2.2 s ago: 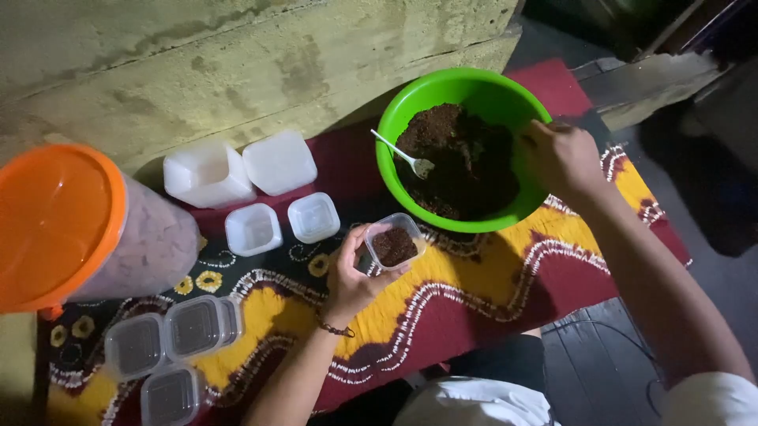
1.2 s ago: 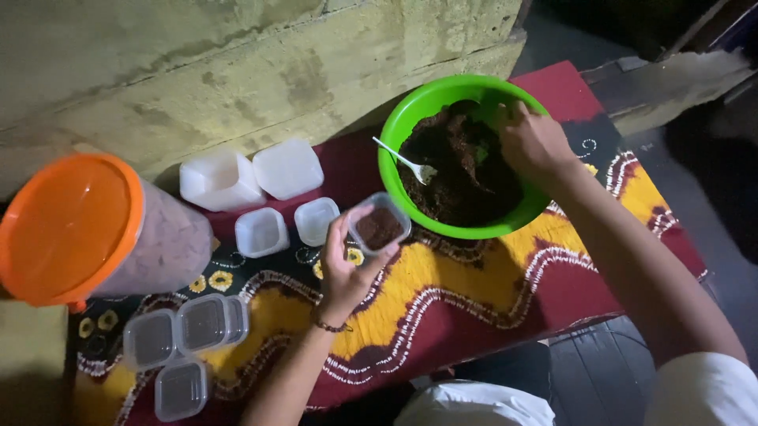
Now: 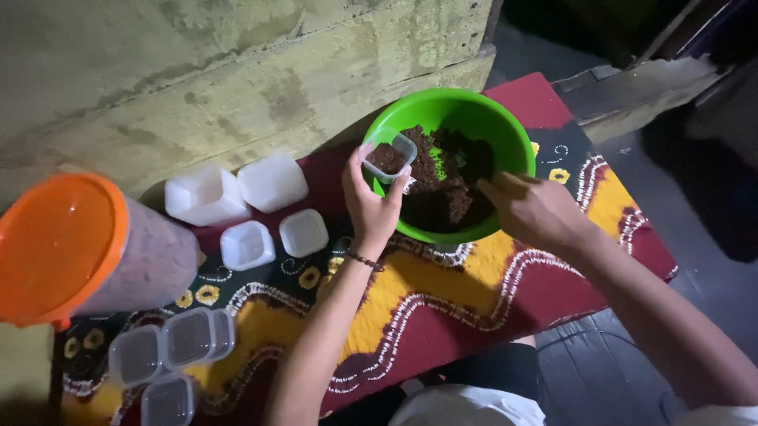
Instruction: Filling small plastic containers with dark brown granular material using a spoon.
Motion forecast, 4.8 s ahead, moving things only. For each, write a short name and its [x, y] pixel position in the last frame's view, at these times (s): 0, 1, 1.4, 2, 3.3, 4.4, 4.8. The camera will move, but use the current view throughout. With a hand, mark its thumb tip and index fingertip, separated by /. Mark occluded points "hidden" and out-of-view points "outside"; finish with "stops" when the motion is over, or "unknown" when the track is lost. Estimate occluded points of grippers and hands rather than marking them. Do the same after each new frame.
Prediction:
small clear square plastic container: [388, 157] [389, 157] [389, 156] [389, 156] [404, 164] [414, 217] [368, 266]
metal spoon: hidden [492, 184] [482, 179] [491, 158] [498, 129] [492, 191] [415, 247]
left hand: [412, 171]/[369, 145] [410, 177]/[367, 149] [410, 175]/[367, 148] [410, 174]/[367, 147] [422, 184]/[385, 155] [418, 251]/[380, 206] [388, 293]/[346, 249]
right hand: [503, 193]/[485, 186] [509, 203]/[518, 206] [491, 186]/[493, 188] [501, 150]/[509, 161] [522, 106]/[519, 119] [542, 178]/[539, 178] [431, 229]/[430, 229]

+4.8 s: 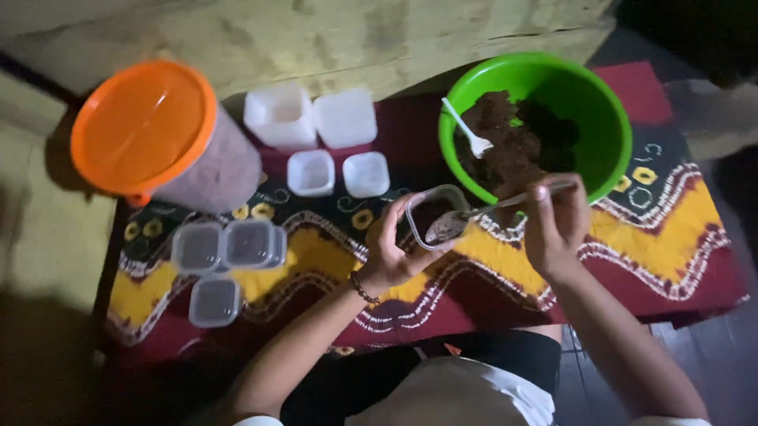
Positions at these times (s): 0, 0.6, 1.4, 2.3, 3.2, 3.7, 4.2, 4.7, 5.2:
small clear square plastic container: [438, 218] [402, 221] [397, 227] [389, 222] [383, 214] [381, 212] [384, 215] [390, 221] [388, 221]
metal spoon: [500, 205] [440, 207] [437, 216] [434, 214] [428, 224] [429, 225] [420, 223] [428, 227] [421, 225]
left hand: [453, 248]/[419, 196] [419, 248]/[390, 201] [417, 254]/[402, 197] [408, 243]/[388, 195] [405, 233]/[373, 187] [406, 233]/[373, 187] [408, 234]/[381, 192] [405, 244]/[387, 195] [405, 246]/[382, 198]
right hand: [523, 189]/[521, 190] [462, 188]/[459, 182] [466, 205]/[468, 200] [454, 214]/[462, 209] [439, 241]/[451, 230] [449, 236]/[460, 227] [423, 230]/[429, 235] [440, 232]/[443, 238] [439, 227]/[443, 226]

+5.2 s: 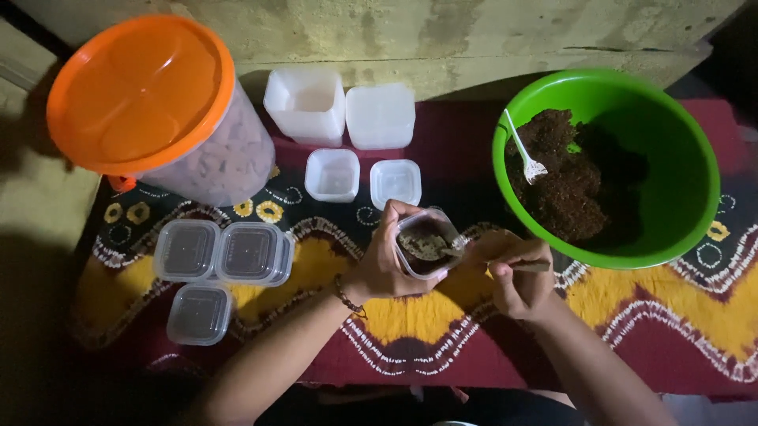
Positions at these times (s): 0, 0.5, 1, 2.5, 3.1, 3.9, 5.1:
small clear square plastic container: [426, 244] [432, 249] [431, 247] [424, 255] [425, 258] [424, 250] [425, 259]
metal spoon: [473, 258] [486, 247] [484, 250] [478, 261] [474, 260] [479, 256] [489, 252]
left hand: [444, 278]/[422, 214] [438, 286]/[438, 222] [419, 288]/[446, 219] [404, 222]/[445, 251] [410, 219]/[449, 257] [412, 208]/[433, 252] [411, 214]/[435, 263]
right hand: [497, 266]/[500, 264] [520, 242]/[518, 244] [526, 250]/[521, 253] [504, 259]/[508, 265] [500, 253]/[507, 263] [506, 245]/[510, 251] [536, 257]/[525, 252]

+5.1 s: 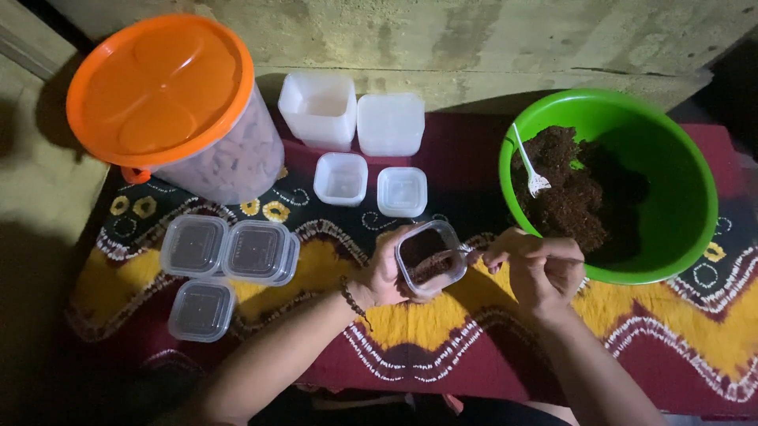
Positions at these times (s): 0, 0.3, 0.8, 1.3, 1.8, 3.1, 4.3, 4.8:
small clear square plastic container: [430, 257] [429, 251] [425, 247] [428, 251] [433, 244] [461, 242] [546, 220] [541, 222]
metal spoon: [493, 252] [492, 250] [481, 248] [475, 253] [502, 243] [513, 237] [619, 210] [609, 200]
left hand: [418, 213]/[440, 261] [415, 218]/[426, 257] [408, 211]/[441, 248] [414, 213]/[457, 243] [406, 222]/[450, 229] [465, 276]/[472, 218] [558, 249]/[549, 198] [566, 253]/[545, 197]
right hand: [539, 259]/[527, 253] [548, 261]/[531, 253] [513, 242]/[503, 237] [501, 253]/[493, 251] [559, 254]/[523, 247] [552, 225]/[538, 219] [690, 197]/[651, 181] [668, 185]/[638, 179]

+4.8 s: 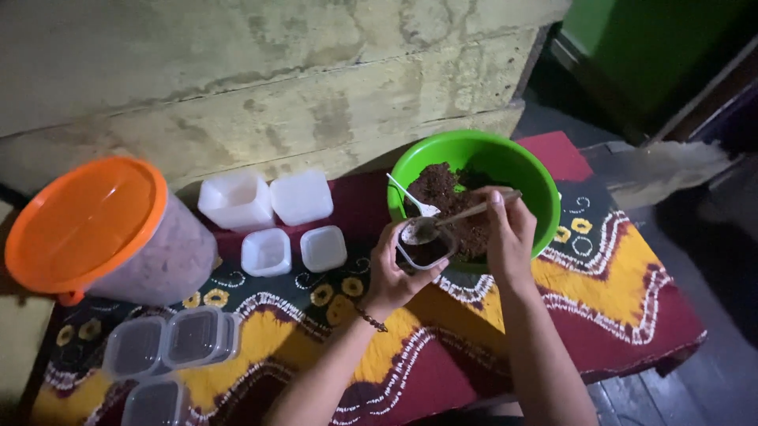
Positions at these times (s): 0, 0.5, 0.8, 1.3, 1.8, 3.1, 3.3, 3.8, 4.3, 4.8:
small clear square plastic container: [424, 244] [417, 247] [418, 248] [418, 248] [417, 247] [412, 246] [411, 245] [407, 245] stops
metal spoon: [462, 214] [506, 186] [529, 185] [512, 198] [509, 207] [514, 200] [510, 200] [504, 202] [498, 207] [504, 206]
left hand: [449, 263]/[420, 224] [442, 266]/[414, 226] [442, 269]/[414, 226] [444, 270]/[413, 225] [443, 268]/[414, 224] [429, 264]/[405, 224] [429, 265]/[404, 224] [425, 263]/[401, 223] [427, 261]/[395, 221] [427, 261]/[394, 221]
right hand: [491, 193]/[475, 194] [534, 177]/[528, 175] [540, 182]/[543, 177] [521, 197]/[525, 196] [516, 201]/[517, 199] [539, 183]/[540, 182] [538, 183]/[537, 183] [532, 183]/[531, 185] [514, 189]/[513, 188] [523, 188]/[524, 189]

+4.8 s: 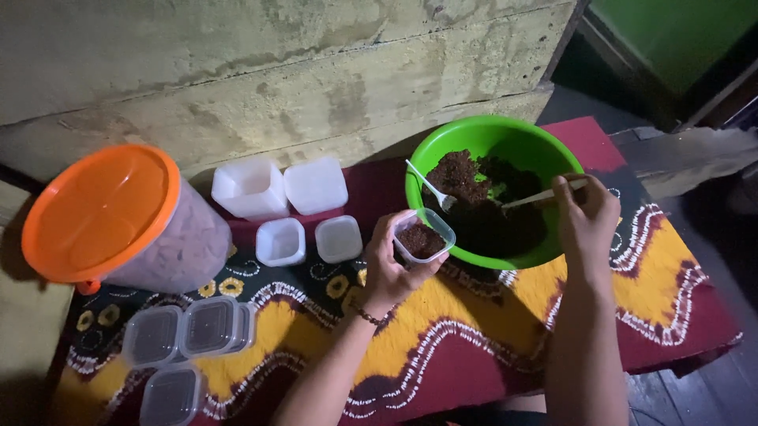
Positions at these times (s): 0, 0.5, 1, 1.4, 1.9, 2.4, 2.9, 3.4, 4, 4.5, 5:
metal spoon: [529, 199] [536, 192] [482, 212] [472, 219] [476, 222] [468, 231] [470, 224] [458, 230] [460, 239] stops
left hand: [447, 256]/[413, 213] [441, 258]/[416, 215] [458, 263]/[426, 225] [445, 260]/[416, 219] [447, 265]/[421, 221] [443, 264]/[413, 217] [445, 262]/[413, 216] [439, 251]/[407, 211] stops
right hand: [551, 180]/[552, 181] [572, 173]/[568, 181] [508, 186]/[506, 186] [500, 207]/[498, 210] [521, 217]/[519, 215] [501, 210]/[499, 205] [509, 203]/[504, 198] [490, 216]/[479, 222] [484, 242]/[487, 238] [486, 242]/[486, 243] [496, 232]/[490, 234]

